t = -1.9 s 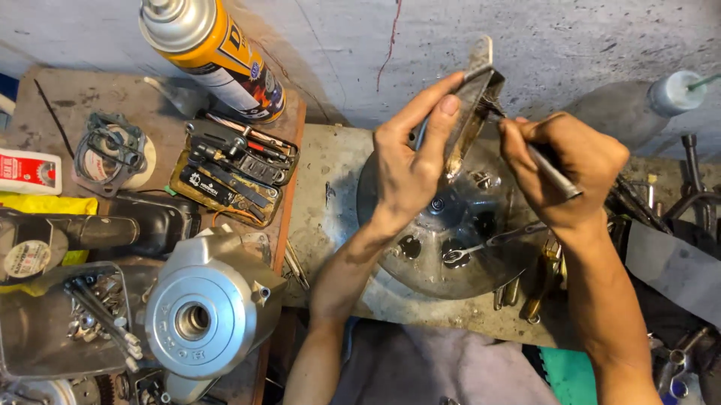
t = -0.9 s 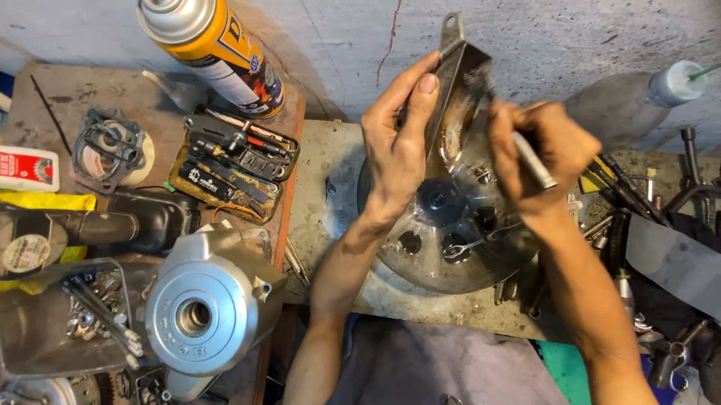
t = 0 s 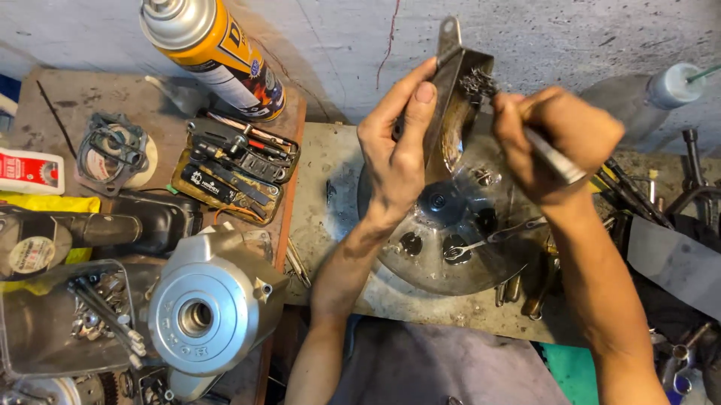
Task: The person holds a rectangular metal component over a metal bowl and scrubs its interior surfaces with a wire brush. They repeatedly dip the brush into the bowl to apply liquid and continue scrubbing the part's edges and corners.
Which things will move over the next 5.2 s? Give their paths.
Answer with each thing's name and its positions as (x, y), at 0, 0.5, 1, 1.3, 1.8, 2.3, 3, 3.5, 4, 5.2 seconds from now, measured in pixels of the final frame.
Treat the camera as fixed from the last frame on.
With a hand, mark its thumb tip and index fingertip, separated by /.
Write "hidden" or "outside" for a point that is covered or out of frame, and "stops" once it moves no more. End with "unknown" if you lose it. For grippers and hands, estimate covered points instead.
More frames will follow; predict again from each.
rectangular metal cover with tab: (456, 108) (441, 101) (425, 110) (424, 99) (438, 100) (431, 93) (441, 110) (423, 100) (445, 105) (442, 106)
wire brush: (524, 130) (486, 179) (478, 193) (465, 211) (491, 164) (473, 168) (478, 185) (473, 200) (485, 153) (490, 157)
left hand: (424, 91)/(432, 67) (401, 90)/(407, 66) (375, 113)/(382, 79) (375, 105)/(381, 73) (396, 92)/(401, 69) (379, 92)/(389, 66) (393, 103)/(400, 71) (377, 94)/(383, 64) (396, 92)/(406, 68) (396, 99)/(403, 67)
right hand: (503, 106)/(511, 129) (463, 152)/(481, 167) (451, 178)/(467, 190) (444, 188)/(460, 200) (464, 148)/(486, 166) (452, 151)/(466, 164) (450, 158)/(467, 174) (447, 169)/(471, 184) (451, 135)/(474, 155) (458, 151)/(473, 170)

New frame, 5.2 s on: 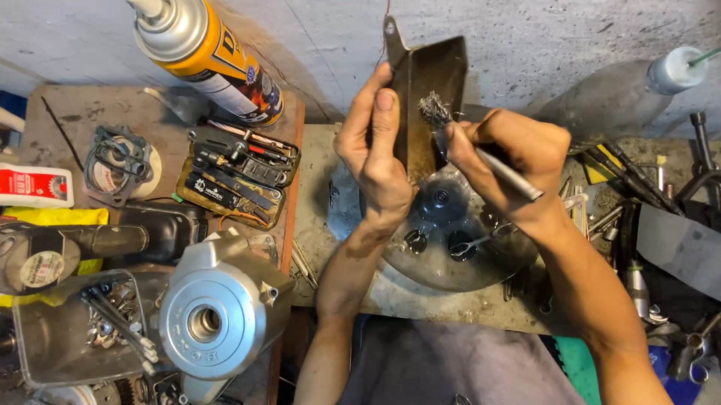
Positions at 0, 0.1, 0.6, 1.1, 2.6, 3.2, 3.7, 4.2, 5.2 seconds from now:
rectangular metal cover with tab: (429, 104) (420, 105) (421, 102) (425, 95) (419, 106) (395, 89) (392, 99) (401, 93) (422, 104)
wire brush: (479, 152) (464, 192) (475, 155) (472, 142) (463, 209) (494, 198) (493, 214) (536, 199) (525, 125)
white toothbrush: (496, 234) (496, 234) (496, 234) (496, 234) (496, 234) (496, 234) (496, 234) (504, 217) (475, 132)
left hand: (382, 99)/(388, 67) (373, 96)/(380, 64) (370, 107)/(378, 75) (373, 91)/(381, 64) (381, 107)/(382, 81) (337, 69)/(406, 61) (354, 117)/(379, 58) (360, 81)/(384, 64) (386, 111)/(399, 67)
right hand: (447, 148)/(463, 166) (441, 159)/(464, 174) (444, 147)/(466, 168) (437, 149)/(461, 165) (446, 185)/(482, 201) (501, 234)/(489, 212) (539, 249)/(500, 225) (559, 260)/(535, 219) (529, 151)/(522, 139)

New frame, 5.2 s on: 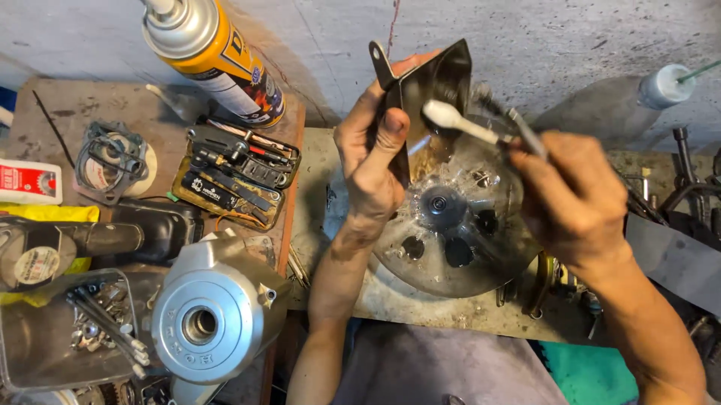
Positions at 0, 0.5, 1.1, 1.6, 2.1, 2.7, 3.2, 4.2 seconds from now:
rectangular metal cover with tab: (430, 110) (444, 123) (410, 123) (409, 117) (415, 112) (422, 113) (422, 119) (410, 127)
wire brush: (527, 135) (540, 117) (499, 160) (494, 170) (498, 174) (506, 158) (557, 132) hidden
white toothbrush: (496, 137) (505, 115) (470, 161) (459, 175) (474, 182) (470, 162) (494, 144) (498, 184)
left hand: (396, 116)/(408, 74) (406, 106)/(419, 118) (368, 119)/(393, 83) (368, 123)/(395, 81) (376, 109)/(407, 77) (379, 108)/(402, 71) (388, 131)/(419, 67) (383, 159)/(408, 98)
right hand: (530, 160)/(525, 148) (547, 143)/(539, 139) (514, 183)/(502, 170) (509, 186)/(503, 174) (509, 190)/(500, 174) (515, 178)/(506, 163) (537, 168)/(523, 156) (523, 206)/(519, 191)

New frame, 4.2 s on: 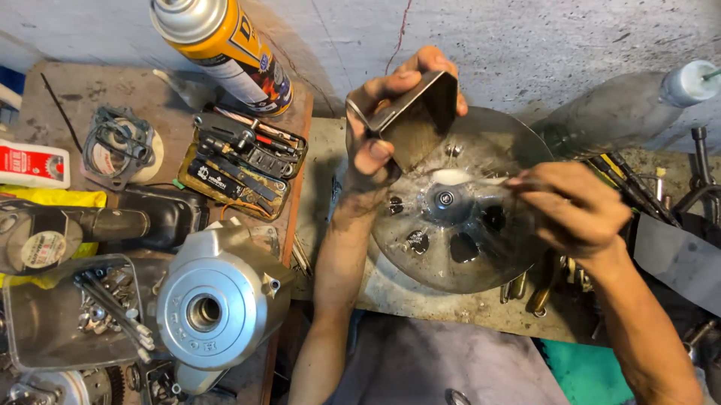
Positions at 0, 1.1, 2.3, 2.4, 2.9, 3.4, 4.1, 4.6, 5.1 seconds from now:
rectangular metal cover with tab: (415, 121) (405, 93) (421, 112) (419, 109) (430, 104) (425, 118) (435, 116) (441, 106) (459, 109)
wire brush: hidden (533, 178) (510, 188) (509, 183) (536, 190) (464, 205) (459, 176) (459, 139) (501, 146)
white toothbrush: (505, 181) (518, 190) (494, 200) (586, 237) stops
left hand: (386, 154)/(412, 92) (347, 63)/(427, 50) (386, 116)/(418, 68) (387, 103)/(413, 57) (386, 95)/(425, 46) (389, 102)/(424, 74) (394, 101)/(434, 70) (385, 69)/(465, 66) (433, 91)/(427, 47)
right hand: (528, 203)/(525, 188) (542, 216)/(527, 187) (532, 220)/(507, 196) (530, 216)/(508, 192) (547, 197)/(559, 178) (455, 198)/(476, 220) (450, 176)/(460, 170) (454, 142)/(474, 154) (494, 138)/(508, 141)

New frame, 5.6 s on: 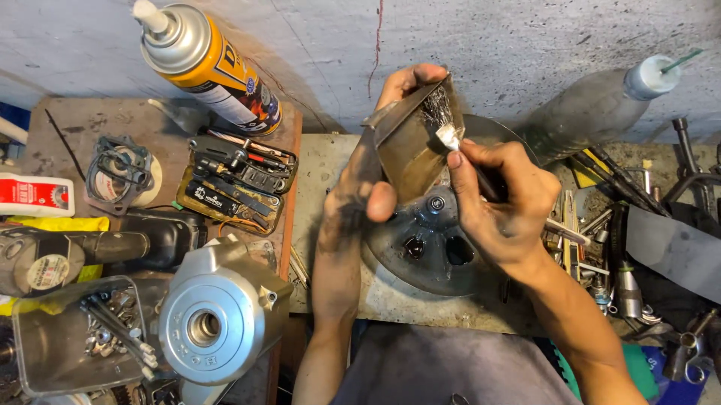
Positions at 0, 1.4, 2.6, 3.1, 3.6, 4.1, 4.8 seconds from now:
rectangular metal cover with tab: (415, 137) (396, 144) (416, 127) (413, 128) (435, 142) (415, 134) (421, 132)
wire brush: (467, 161) (457, 187) (454, 187) (511, 135) (507, 213) (448, 213) (459, 188)
left hand: (366, 221)/(445, 86) (392, 94)/(417, 76) (423, 142)/(432, 83) (403, 125)/(432, 83) (444, 158)/(456, 104) (425, 138)/(442, 89) (423, 136)/(444, 91)
right hand: (458, 150)/(473, 154) (448, 183)/(449, 177) (448, 198)/(454, 190) (506, 142)/(511, 125) (493, 200)/(512, 194) (436, 219)/(464, 217) (454, 177)/(456, 171)

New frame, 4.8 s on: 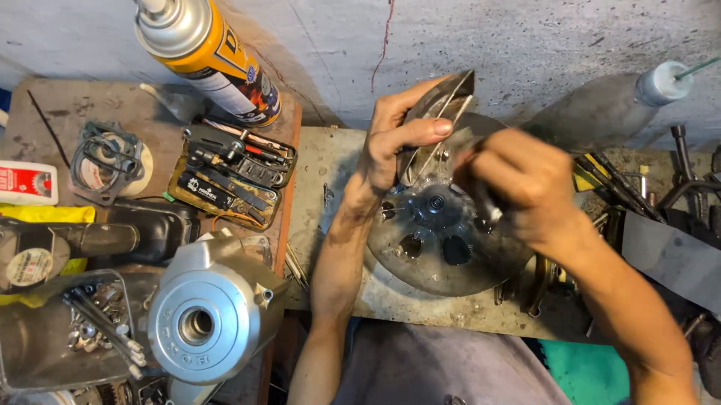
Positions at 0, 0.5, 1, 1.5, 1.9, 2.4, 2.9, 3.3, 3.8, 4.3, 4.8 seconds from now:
rectangular metal cover with tab: (435, 124) (440, 121) (439, 126) (443, 131) (441, 121) (436, 122) (441, 131) (443, 129) (440, 129) (400, 111) (428, 121)
wire brush: (473, 186) (468, 197) (485, 199) (479, 202) (482, 172) (470, 220) (482, 220) (491, 206) (471, 233) (486, 247) (532, 176)
left hand: (438, 129)/(461, 82) (448, 123)/(462, 76) (445, 130)/(462, 82) (449, 133)/(469, 83) (445, 132)/(469, 85) (451, 117)/(459, 110) (449, 128)/(468, 91) (454, 136)/(469, 94) (445, 131)/(464, 88) (387, 141)/(418, 50) (430, 143)/(444, 64)
right hand: (468, 173)/(471, 167) (445, 201)/(468, 196) (485, 203)/(477, 188) (475, 204)/(483, 191) (490, 189)/(489, 174) (480, 214)/(470, 207) (488, 215)/(478, 208) (509, 202)/(476, 187) (492, 226)/(460, 213) (504, 267)/(482, 251) (527, 183)/(530, 163)

